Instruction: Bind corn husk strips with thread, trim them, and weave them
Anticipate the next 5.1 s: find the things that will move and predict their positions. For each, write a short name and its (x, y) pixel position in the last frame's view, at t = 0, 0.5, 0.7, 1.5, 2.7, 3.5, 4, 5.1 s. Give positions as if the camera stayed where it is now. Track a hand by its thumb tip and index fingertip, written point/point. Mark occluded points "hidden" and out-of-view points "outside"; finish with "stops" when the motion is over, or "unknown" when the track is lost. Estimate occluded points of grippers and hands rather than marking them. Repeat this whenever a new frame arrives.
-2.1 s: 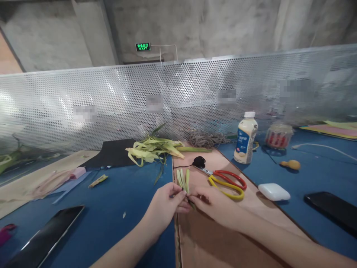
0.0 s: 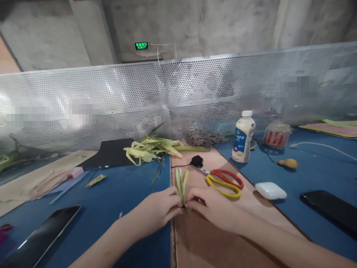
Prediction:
short piece of black thread: (184, 206) (184, 197) (185, 195) (186, 197) (184, 197) (186, 199) (184, 197) (185, 195)
left hand: (183, 209)/(180, 215) (177, 197)/(174, 205) (177, 196)/(173, 205) (185, 200)/(181, 208) (184, 196)/(182, 197) (189, 203)/(186, 204) (188, 197)/(183, 199) (183, 198)/(189, 198)
right hand: (190, 204)/(190, 210) (199, 194)/(198, 201) (202, 195)/(198, 198) (191, 199)/(191, 199) (195, 196)/(190, 203) (190, 193)/(187, 195) (185, 202)/(188, 209) (188, 195)/(185, 201)

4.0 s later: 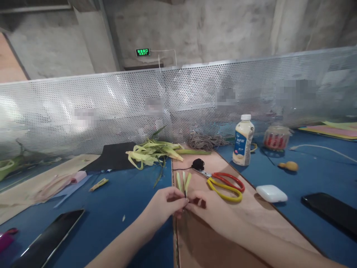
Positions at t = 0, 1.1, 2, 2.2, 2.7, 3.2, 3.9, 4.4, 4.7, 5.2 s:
left hand: (189, 200)/(185, 202) (185, 201)/(191, 201) (182, 199)/(188, 199) (182, 199)/(187, 201) (183, 201)/(187, 205) (183, 205)/(186, 204) (186, 206)/(186, 206) (185, 205)/(186, 204) (186, 204)/(191, 206) (186, 200)/(189, 204)
right hand: (187, 205)/(190, 212) (189, 197)/(187, 204) (189, 199)/(186, 203) (190, 199)/(187, 205) (193, 199)/(189, 205) (192, 203)/(192, 210) (192, 204)/(192, 210) (189, 203)/(192, 210) stops

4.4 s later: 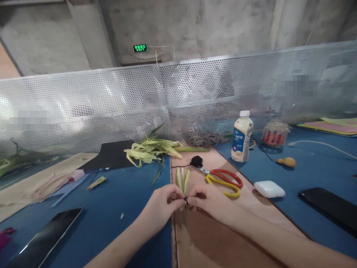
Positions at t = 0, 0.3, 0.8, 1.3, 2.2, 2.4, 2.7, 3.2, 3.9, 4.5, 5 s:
left hand: (183, 201)/(184, 201) (184, 201)/(189, 202) (184, 197)/(187, 200) (180, 197)/(181, 200) (177, 196)/(176, 200) (175, 195)/(174, 197) (174, 188)/(173, 193) (178, 188)/(175, 193) (175, 196)/(188, 181) (185, 200)/(188, 203) (181, 202)/(183, 203)
right hand: (187, 200)/(190, 206) (187, 201)/(190, 206) (188, 198)/(189, 207) (187, 198)/(185, 205) (192, 201)/(193, 211) (194, 201)/(193, 208) (195, 201)/(196, 206) (194, 199)/(191, 200) (193, 196)/(189, 196) (196, 199)/(191, 201) (196, 200)/(194, 204)

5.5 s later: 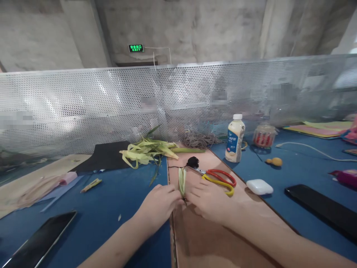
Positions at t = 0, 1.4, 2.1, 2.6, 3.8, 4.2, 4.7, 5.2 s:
bundle of pale green corn husk strips: (182, 184) (185, 179) (182, 178) (175, 169) (178, 172) (178, 182) (179, 186) (178, 184)
short piece of black thread: (184, 199) (186, 191) (181, 194) (177, 194) (181, 197) (179, 199) (186, 201) (189, 202)
left hand: (181, 200)/(177, 206) (183, 189)/(183, 208) (189, 201)/(190, 188) (183, 198)/(184, 179) (187, 201)/(187, 179) (188, 199)/(189, 200) (190, 204)/(187, 215) (190, 207)/(186, 210)
right hand: (193, 202)/(192, 202) (195, 190)/(191, 191) (192, 196)/(187, 196) (191, 195)/(183, 181) (192, 194)/(190, 198) (193, 194)/(190, 203) (193, 197)/(194, 208) (191, 190)/(197, 205)

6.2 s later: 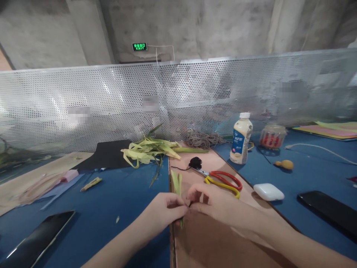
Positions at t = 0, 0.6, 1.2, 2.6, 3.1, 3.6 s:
short piece of black thread: (187, 207) (186, 207) (183, 203) (177, 212) stops
scissors with red and yellow handles: (219, 181) (219, 181) (219, 181) (235, 187) (231, 209) (223, 206)
left hand: (189, 209)/(190, 216) (189, 205)/(187, 218) (183, 199)/(183, 205) (179, 205)/(183, 201) (178, 201)/(177, 199) (178, 201)/(177, 199)
right hand: (194, 205)/(190, 203) (194, 205)/(195, 209) (204, 186)/(203, 184) (237, 189)/(226, 175) (233, 211)/(226, 198) (225, 208)/(219, 197)

